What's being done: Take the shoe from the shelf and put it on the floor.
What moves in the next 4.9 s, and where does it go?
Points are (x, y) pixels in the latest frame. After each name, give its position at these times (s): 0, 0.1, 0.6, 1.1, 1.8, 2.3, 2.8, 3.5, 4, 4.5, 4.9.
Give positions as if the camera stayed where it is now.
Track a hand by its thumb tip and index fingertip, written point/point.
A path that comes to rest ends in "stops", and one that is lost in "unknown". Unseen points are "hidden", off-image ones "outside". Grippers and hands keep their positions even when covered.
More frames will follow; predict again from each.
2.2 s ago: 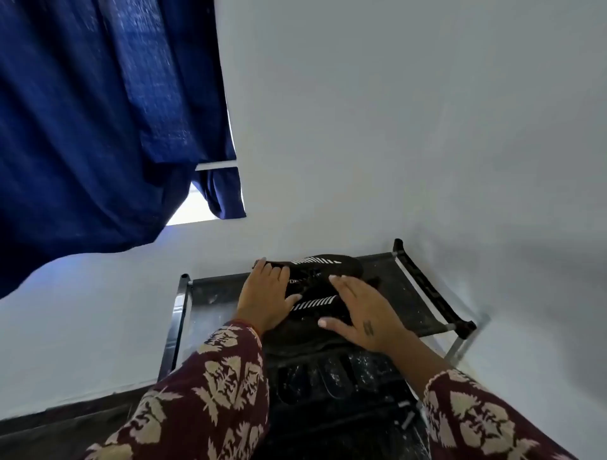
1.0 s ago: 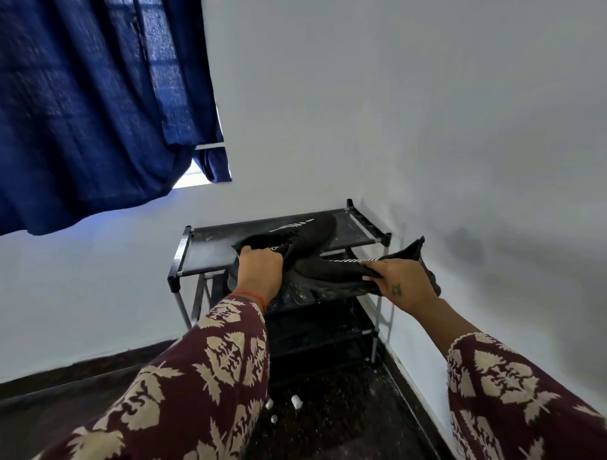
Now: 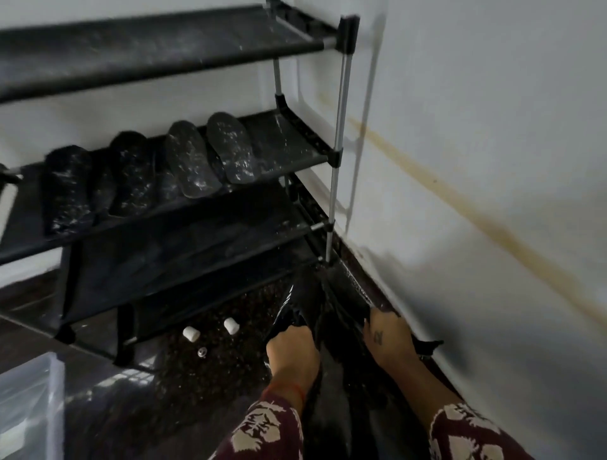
black sneaker with white stripes: (299, 315) (303, 321) (321, 339) (310, 337) stops
black sneaker with white stripes: (368, 305) (363, 312) (374, 328) (362, 335) stops
black insole: (68, 190) (68, 190) (68, 190) (68, 190) (68, 190) (55, 193) (32, 219) (89, 443) (104, 459) outside outside
black insole: (132, 174) (132, 174) (132, 174) (132, 174) (132, 174) (114, 176) (93, 196) (153, 392) (157, 417) (136, 429) (136, 429)
left hand: (303, 337)/(302, 339) (308, 343)/(308, 344) (338, 362)/(340, 363) (253, 279)/(200, 241) (66, 219)/(1, 196) (63, 218)/(25, 209) (42, 263)/(35, 237) outside outside (94, 412)/(59, 406) (110, 277)/(65, 250)
right hand: (369, 318)/(370, 317) (371, 324)/(372, 321) (364, 338)/(374, 328) (281, 265)/(310, 230) (91, 199)/(131, 166) (140, 193)/(145, 198) (132, 220)/(129, 208) (191, 403)/(177, 395) (183, 421)/(176, 417) (129, 383)/(154, 347) (119, 257)/(156, 216)

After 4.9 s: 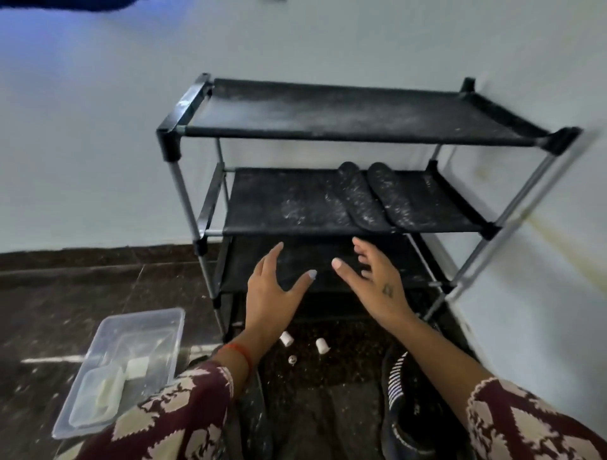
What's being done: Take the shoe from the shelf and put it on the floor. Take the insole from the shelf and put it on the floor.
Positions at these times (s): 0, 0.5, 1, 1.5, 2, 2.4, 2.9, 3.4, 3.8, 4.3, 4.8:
dark grey insole: (360, 196) (360, 195) (358, 196) (358, 226) (317, 369) (306, 418) (314, 411) stops
dark grey insole: (392, 194) (393, 196) (388, 196) (395, 230) (352, 372) (351, 418) (356, 413) (346, 407) stops
left hand: (314, 271)/(282, 240) (362, 205)/(335, 191) (356, 213)/(357, 207) (353, 269)/(348, 257) (304, 416)/(301, 400) (292, 457)/(290, 440) (313, 436)/(308, 435) (285, 378)/(264, 367) (186, 345)/(159, 334) (99, 396)/(56, 391) (95, 415)/(72, 393)
right hand: (332, 260)/(351, 236) (406, 210)/(423, 198) (398, 211)/(403, 204) (405, 264)/(403, 254) (364, 412)/(363, 394) (364, 458)/(363, 438) (367, 436)/(371, 428) (335, 389)/(354, 379) (225, 330)/(248, 314) (91, 393)/(117, 359) (92, 394)/(98, 392)

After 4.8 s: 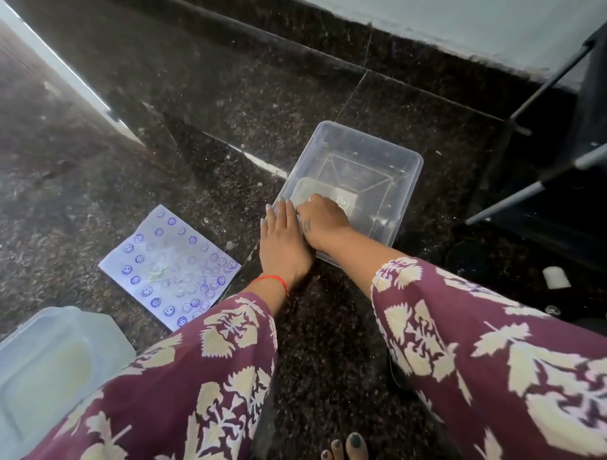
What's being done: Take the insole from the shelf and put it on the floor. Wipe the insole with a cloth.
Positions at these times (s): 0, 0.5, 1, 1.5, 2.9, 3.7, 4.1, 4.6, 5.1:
small white cloth: (317, 201) (322, 189) (442, 314) (433, 312) hidden hidden hidden hidden hidden
left hand: (301, 233)/(283, 195) (323, 222)/(286, 192) (388, 317)/(373, 293) (397, 317)/(398, 310) unknown
right hand: (304, 209)/(304, 209) (317, 179)/(321, 193) (446, 310)/(440, 299) (434, 312)/(425, 310) unknown

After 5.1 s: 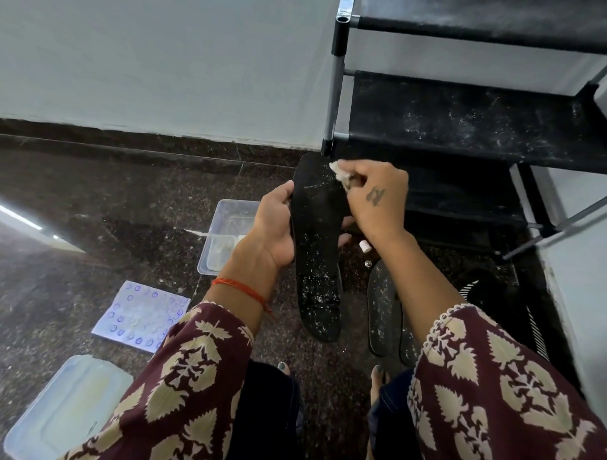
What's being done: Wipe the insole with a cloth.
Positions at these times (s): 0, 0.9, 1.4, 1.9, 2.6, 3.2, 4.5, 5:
black insole: (318, 247) (315, 259) (312, 259) (316, 256) (312, 254) (313, 249) (310, 248) (305, 238)
small white cloth: (340, 173) (312, 176) (316, 171) (332, 173) (333, 179) (339, 167) (323, 177) (317, 202)
left hand: (298, 183)/(336, 194) (297, 176)/(336, 188) (307, 180)/(340, 192) (312, 179)/(343, 192) (302, 176)/(339, 193) (294, 175)/(332, 192) (284, 174)/(326, 187) (275, 170)/(320, 182)
right hand: (353, 178)/(342, 160) (320, 184)/(306, 171) (327, 182)/(312, 163) (345, 182)/(330, 160) (341, 183)/(331, 160) (355, 174)/(339, 156) (339, 185)/(322, 170) (332, 207)/(312, 202)

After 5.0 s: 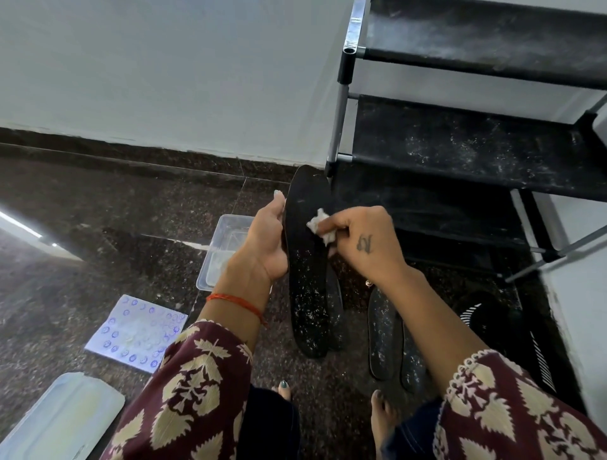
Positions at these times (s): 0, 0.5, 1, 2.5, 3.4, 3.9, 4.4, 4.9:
black insole: (307, 261) (313, 266) (308, 267) (306, 236) (309, 229) (302, 226) (299, 220) (305, 217)
small white cloth: (321, 226) (303, 242) (291, 249) (295, 233) (313, 223) (298, 240) (288, 249) (321, 224)
right hand: (335, 231)/(315, 225) (322, 245)/(295, 243) (297, 252)/(283, 247) (310, 239)/(288, 232) (325, 227)/(308, 221) (307, 243)/(290, 237) (284, 256)/(281, 247) (322, 226)/(313, 219)

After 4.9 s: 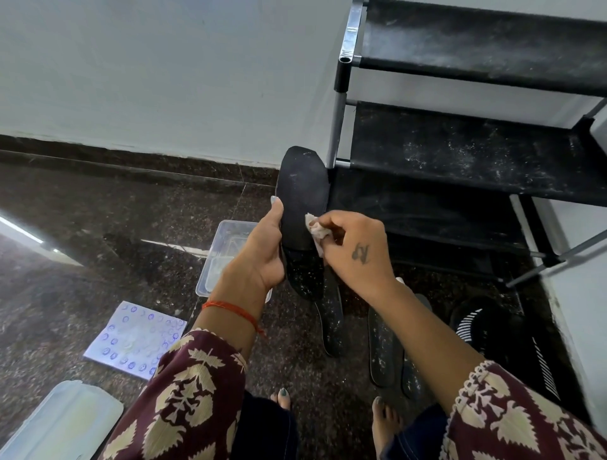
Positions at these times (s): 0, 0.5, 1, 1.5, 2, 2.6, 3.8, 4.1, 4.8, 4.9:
black insole: (303, 224) (301, 220) (289, 215) (295, 215) (293, 216) (304, 208) (312, 213) (312, 217) (313, 223) (315, 222)
small white cloth: (318, 231) (308, 238) (292, 260) (328, 233) (309, 285) (297, 242) (293, 217) (303, 242) (298, 249) (313, 239)
left hand: (278, 196)/(320, 211) (283, 201)/(321, 214) (268, 197)/(314, 212) (275, 196)/(321, 211) (268, 193)/(315, 211) (275, 192)/(323, 206) (285, 204)/(320, 221) (282, 203)/(323, 212) (289, 200)/(324, 215) (289, 202)/(326, 218)
right hand: (319, 233)/(310, 226) (315, 243)/(301, 238) (295, 270)/(286, 264) (326, 235)/(324, 233) (311, 280)/(299, 285) (320, 248)/(291, 240) (292, 241)/(286, 228) (325, 251)/(306, 250) (325, 256)/(299, 255) (334, 241)/(315, 237)

